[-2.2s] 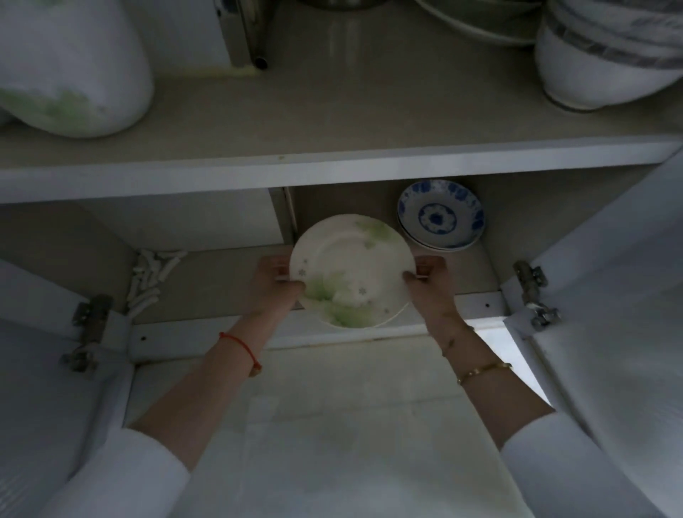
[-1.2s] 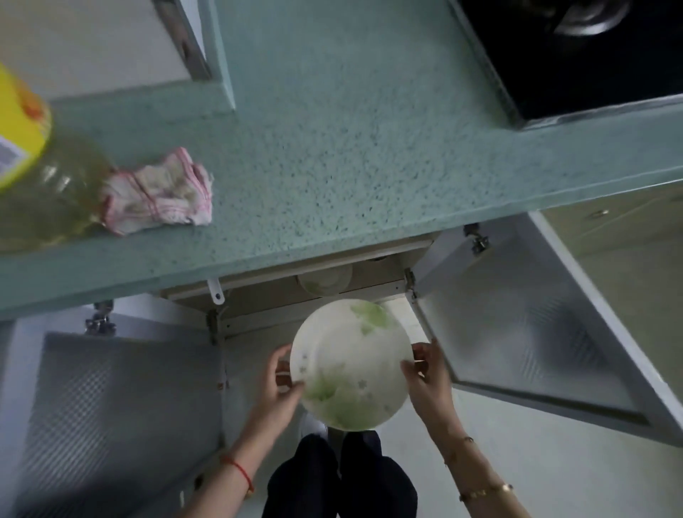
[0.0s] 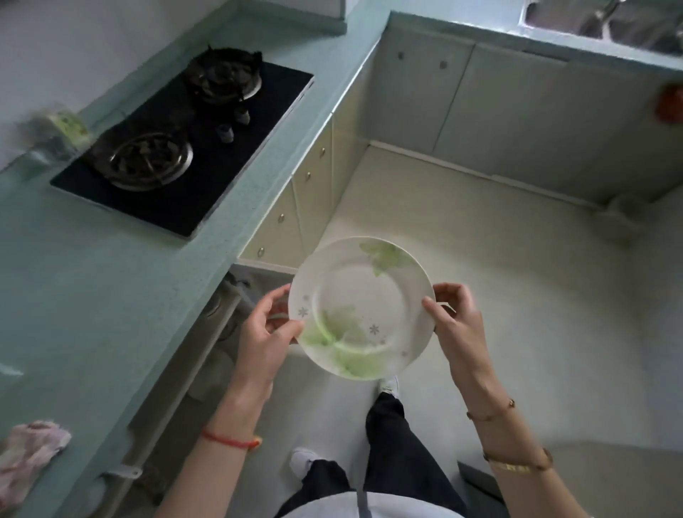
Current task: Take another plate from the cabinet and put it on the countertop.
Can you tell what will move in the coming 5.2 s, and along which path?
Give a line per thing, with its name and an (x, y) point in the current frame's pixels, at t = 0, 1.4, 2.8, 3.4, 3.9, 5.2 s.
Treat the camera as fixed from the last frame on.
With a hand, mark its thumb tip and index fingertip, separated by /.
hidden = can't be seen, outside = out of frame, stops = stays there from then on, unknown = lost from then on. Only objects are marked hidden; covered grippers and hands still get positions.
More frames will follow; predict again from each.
white plate with green leaf pattern: (362, 308) (492, 46) outside outside outside outside
left hand: (302, 326)/(297, 290) (457, 40)/(459, 24) outside outside outside outside
right hand: (425, 297)/(429, 290) (533, 56)/(538, 51) outside outside outside outside

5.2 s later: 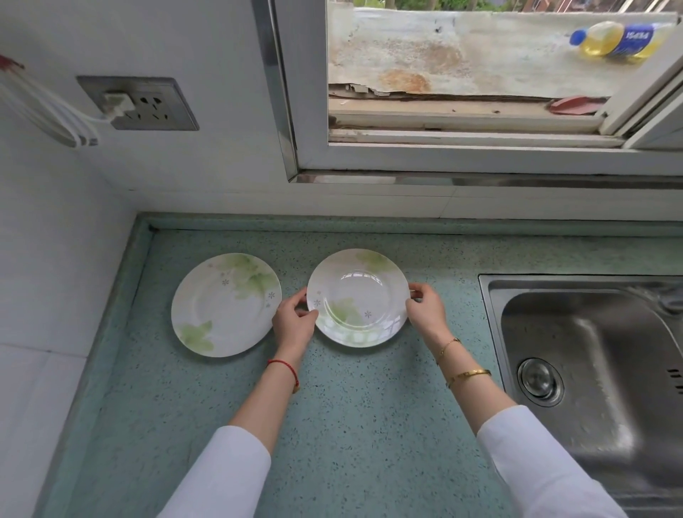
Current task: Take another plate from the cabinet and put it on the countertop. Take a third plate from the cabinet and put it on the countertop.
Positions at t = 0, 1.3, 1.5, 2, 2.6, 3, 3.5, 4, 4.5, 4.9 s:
white plate with green leaf pattern: (357, 298) (379, 347) (379, 347) hidden hidden hidden hidden hidden hidden hidden
left hand: (316, 313)/(306, 288) outside outside unknown
right hand: (411, 301)/(409, 286) outside outside unknown

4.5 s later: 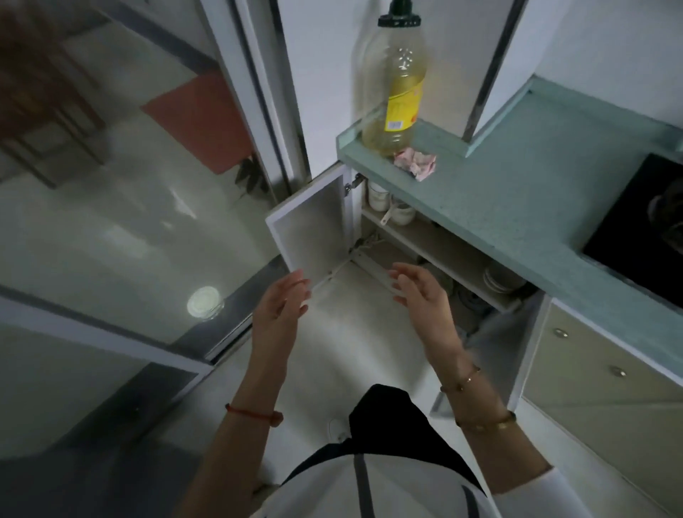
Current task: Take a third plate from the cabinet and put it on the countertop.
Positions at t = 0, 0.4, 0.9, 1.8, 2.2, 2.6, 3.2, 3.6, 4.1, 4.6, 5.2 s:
white plate with green leaf pattern: (440, 279) (440, 279) (440, 279) (440, 279) (440, 279) (429, 281) (427, 282) (426, 283) (417, 291) (409, 291) (409, 262)
left hand: (304, 289)/(306, 274) (349, 216)/(356, 205) (379, 197)/(386, 191) (401, 266)/(404, 265) (411, 272)/(412, 268) (415, 275)/(417, 274) (409, 280)/(417, 274) (410, 276)/(414, 273) (401, 281)/(402, 275) (388, 281)/(391, 274) (385, 248)/(391, 239)
right hand: (403, 278)/(396, 266) (429, 236)/(427, 228) (439, 232)/(439, 227) (436, 290)/(437, 287) (443, 294)/(444, 293) (446, 295)/(447, 293) (443, 293)/(445, 292) (443, 294)/(446, 294) (434, 305)/(439, 301) (427, 311)/(433, 306) (429, 301)/(439, 290)

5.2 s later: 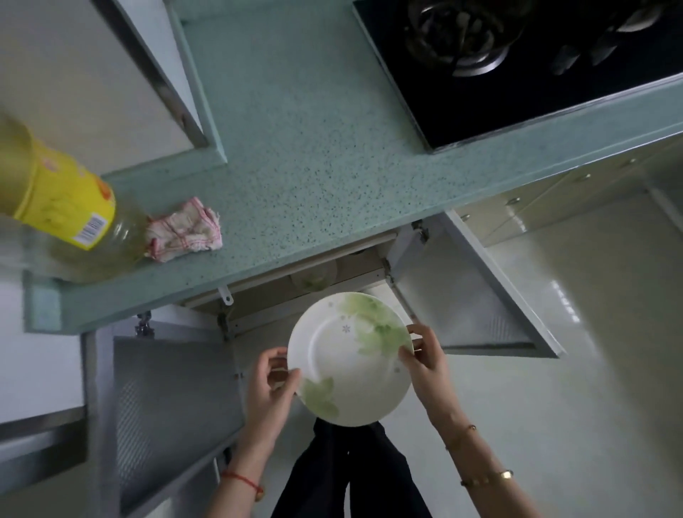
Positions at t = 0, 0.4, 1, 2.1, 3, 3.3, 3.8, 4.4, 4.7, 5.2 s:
white plate with green leaf pattern: (350, 359) (415, 370) outside outside outside outside outside outside outside outside
left hand: (303, 372)/(292, 352) (341, 365)/(337, 333) (671, 389)/outside outside outside outside outside outside outside outside
right hand: (403, 353)/(400, 334) (484, 386)/(489, 364) outside outside outside outside outside outside outside outside

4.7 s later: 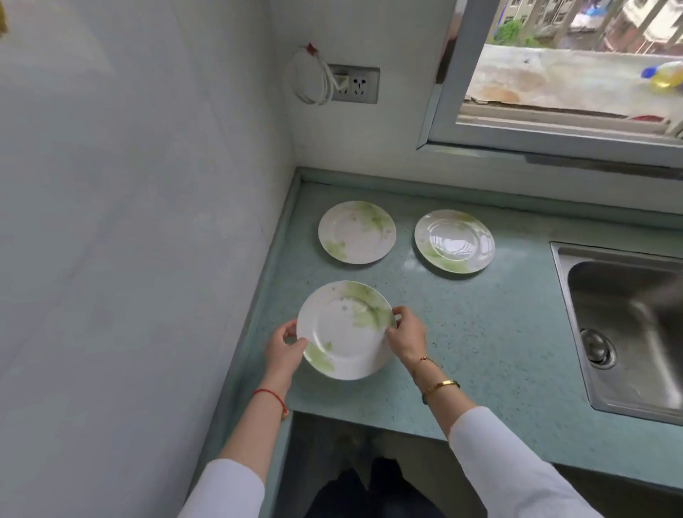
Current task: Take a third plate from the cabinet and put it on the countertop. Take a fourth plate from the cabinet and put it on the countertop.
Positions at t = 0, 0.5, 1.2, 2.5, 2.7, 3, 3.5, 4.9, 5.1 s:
left hand: (306, 342)/(299, 323) (308, 341)/(301, 319) (298, 338)/(283, 318) outside unknown
right hand: (390, 325)/(389, 314) (388, 326)/(388, 312) (383, 323)/(393, 311) outside outside unknown

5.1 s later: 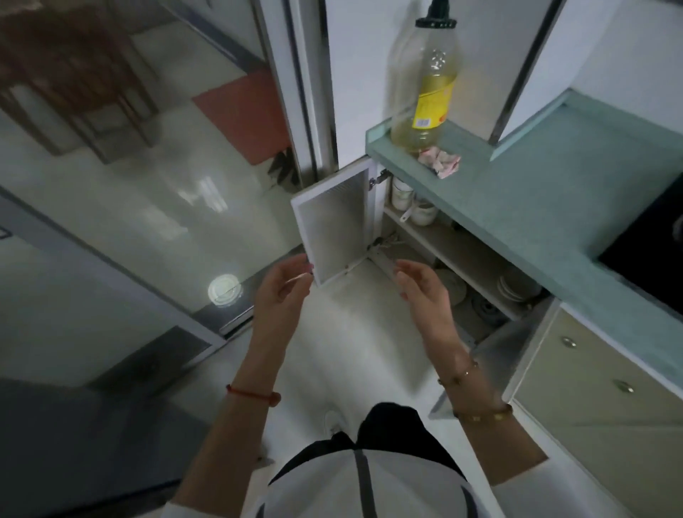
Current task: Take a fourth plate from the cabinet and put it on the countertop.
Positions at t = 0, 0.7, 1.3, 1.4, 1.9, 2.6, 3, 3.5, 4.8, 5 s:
white plate with green leaf pattern: (449, 286) (449, 286) (449, 286) (449, 286) (449, 286) (444, 287) (440, 288) (423, 287) (465, 230) (493, 257)
left hand: (309, 278)/(310, 258) (388, 172)/(394, 160) (414, 208)/(422, 201) (413, 221)/(419, 216) (414, 268)/(417, 266) (429, 276)/(428, 273) (426, 279)/(427, 280) (406, 277)/(408, 271) (439, 204)/(456, 194) (469, 219)/(493, 210)
right hand: (400, 275)/(398, 264) (459, 206)/(459, 201) (462, 240)/(462, 238) (454, 255)/(454, 254) (447, 295)/(448, 291) (457, 301)/(459, 302) (453, 302)/(457, 301) (436, 304)/(443, 300) (477, 271)/(495, 266) (499, 307)/(524, 307)

